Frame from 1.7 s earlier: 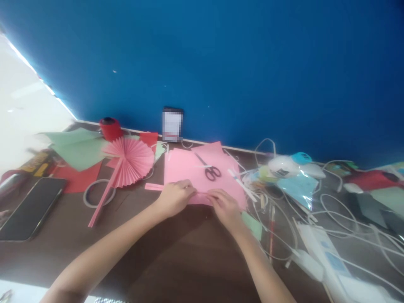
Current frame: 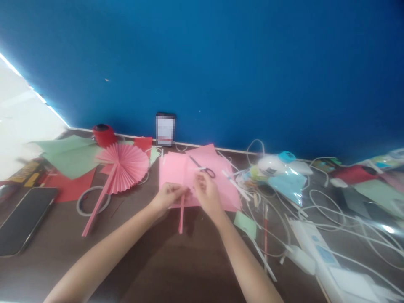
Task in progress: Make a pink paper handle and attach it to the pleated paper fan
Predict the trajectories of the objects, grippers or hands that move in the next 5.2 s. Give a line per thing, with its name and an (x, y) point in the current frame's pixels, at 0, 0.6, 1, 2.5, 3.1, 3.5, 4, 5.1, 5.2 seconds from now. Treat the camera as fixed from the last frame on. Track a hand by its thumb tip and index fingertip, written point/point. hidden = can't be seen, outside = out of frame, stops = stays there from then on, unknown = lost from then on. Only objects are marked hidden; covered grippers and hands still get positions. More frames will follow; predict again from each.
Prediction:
folded pink paper strip (handle): (183, 197) (177, 182) (176, 182) (180, 181) (174, 178) (177, 180) (179, 183) (178, 180) (177, 180)
left hand: (189, 187)/(190, 192) (186, 184)/(186, 187) (186, 182)/(186, 186) (186, 190)/(185, 184) (188, 190)/(185, 183) (185, 185)/(186, 183) (182, 181)/(186, 184) (175, 177)/(177, 176) (174, 177)/(176, 176)
right hand: (193, 181)/(193, 178) (192, 195)/(185, 193) (195, 198)/(184, 188) (192, 199)/(187, 192) (195, 202)/(188, 192) (194, 202)/(188, 195) (191, 199)/(192, 208) (191, 201)/(192, 209) (189, 203)/(191, 210)

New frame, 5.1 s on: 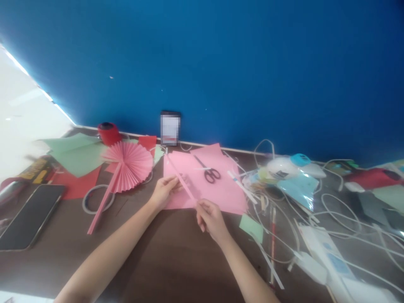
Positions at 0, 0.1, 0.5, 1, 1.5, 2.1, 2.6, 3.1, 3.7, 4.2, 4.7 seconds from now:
folded pink paper strip (handle): (182, 180) (182, 180) (182, 183) (180, 184) (179, 184) (181, 188) (187, 188) (190, 187) (193, 185) (192, 187) (192, 194)
left hand: (179, 178)/(182, 176) (179, 177)/(180, 176) (180, 179)/(177, 178) (178, 177)/(177, 176) (170, 171)/(170, 172) (165, 167)/(165, 169) (166, 169)/(164, 173) (166, 170)/(165, 171) (170, 173)/(167, 171) (167, 172)/(165, 170) (173, 182)/(163, 175)
right hand: (195, 203)/(196, 210) (194, 204)/(195, 211) (191, 208)/(194, 216) (194, 207)/(196, 217) (194, 207)/(199, 217) (199, 205)/(204, 213) (209, 201)/(213, 209) (215, 197)/(213, 201) (220, 191)/(218, 192) (216, 196)/(215, 194) (218, 195)/(218, 199)

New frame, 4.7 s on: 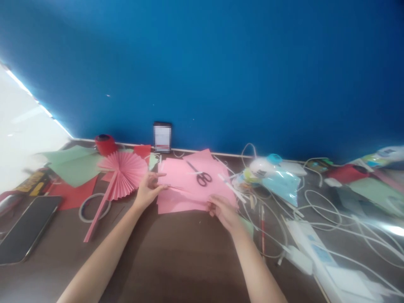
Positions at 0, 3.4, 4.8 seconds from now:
white tape roll: (95, 208) (161, 179) (185, 191)
left hand: (166, 186)/(157, 180) (150, 184)/(151, 179) (176, 187)/(178, 179)
right hand: (209, 197)/(209, 200) (193, 187)/(194, 176) (192, 199)/(195, 189)

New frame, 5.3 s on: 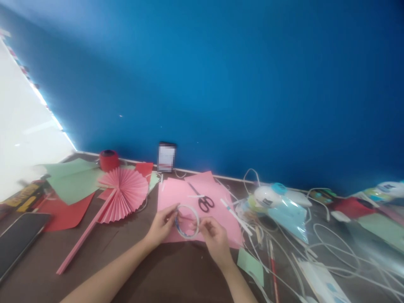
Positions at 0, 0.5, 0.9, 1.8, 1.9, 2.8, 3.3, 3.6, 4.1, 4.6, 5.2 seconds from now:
folded pink paper strip (handle): (187, 220) (187, 220) (187, 220) (187, 220) (187, 220) (187, 220) (183, 215) (182, 205) (178, 195) (170, 189) (170, 188)
white tape roll: (187, 221) (186, 221) (184, 221) (179, 215) (180, 217) (230, 216) (209, 229) (211, 236) (195, 229) (177, 205) (176, 203)
left hand: (177, 212)/(180, 205) (178, 212)/(181, 205) (177, 213)/(181, 205) (175, 208)/(177, 207) (176, 209)/(179, 207) (165, 207)/(159, 206) (165, 208)/(161, 209) (168, 198)/(168, 196) (175, 185)/(175, 182) (177, 187)/(178, 182) (175, 187)/(177, 184)
right hand: (200, 223)/(200, 229) (200, 225)/(197, 227) (199, 227)/(195, 231) (192, 232)/(198, 214) (189, 233)/(188, 224) (220, 225)/(221, 223) (207, 229)/(203, 226) (205, 220)/(204, 223) (187, 197)/(191, 202) (178, 186)/(179, 191) (176, 188)/(179, 194)

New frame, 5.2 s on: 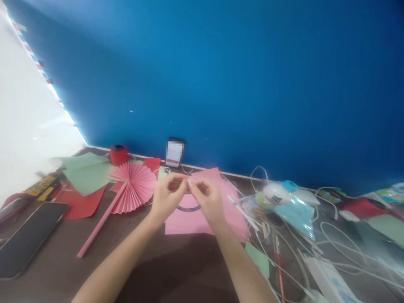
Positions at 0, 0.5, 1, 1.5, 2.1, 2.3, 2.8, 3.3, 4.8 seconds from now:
white tape roll: (189, 197) (188, 198) (188, 200) (190, 194) (200, 191) (200, 191) (198, 189) (197, 188) (207, 200)
left hand: (187, 182)/(189, 179) (189, 183)/(190, 182) (188, 183)/(191, 182) (166, 168)/(168, 165) (163, 165)/(164, 163) (164, 165)/(164, 163) (164, 165)/(164, 163) (165, 162)/(166, 165) (170, 164)/(176, 161)
right hand: (189, 182)/(191, 189) (189, 180)/(191, 187) (188, 181)/(191, 189) (187, 192)/(185, 178) (207, 196)/(189, 180) (208, 196)/(188, 180) (206, 197)/(188, 180) (203, 194)/(188, 179) (203, 202)/(193, 193)

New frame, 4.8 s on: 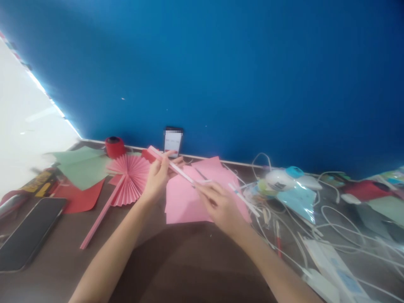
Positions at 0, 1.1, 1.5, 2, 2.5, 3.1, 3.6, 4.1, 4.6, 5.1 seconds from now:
folded pink paper strip (handle): (179, 170) (171, 167) (171, 168) (172, 168) (172, 166) (179, 177) (162, 194) (166, 199) (185, 216) (182, 213)
white tape roll: (207, 189) (213, 198) (214, 196) (215, 196) (215, 194) (210, 193) (212, 199) (211, 194) (214, 213) (203, 213)
left hand: (168, 155)/(174, 151) (153, 150)/(161, 148) (153, 149)/(162, 148) (154, 150)/(163, 149) (156, 150)/(163, 150) (187, 181)/(191, 167) (198, 192)/(200, 194) (198, 194)/(201, 199) (205, 207)/(201, 214) (199, 206)/(195, 211)
right hand: (203, 192)/(193, 183) (220, 198)/(200, 186) (222, 197)/(201, 184) (224, 198)/(202, 186) (211, 192)/(209, 177) (206, 190)/(201, 189) (207, 194)/(206, 180) (210, 196)/(202, 194) (227, 191)/(226, 178) (215, 192)/(210, 210)

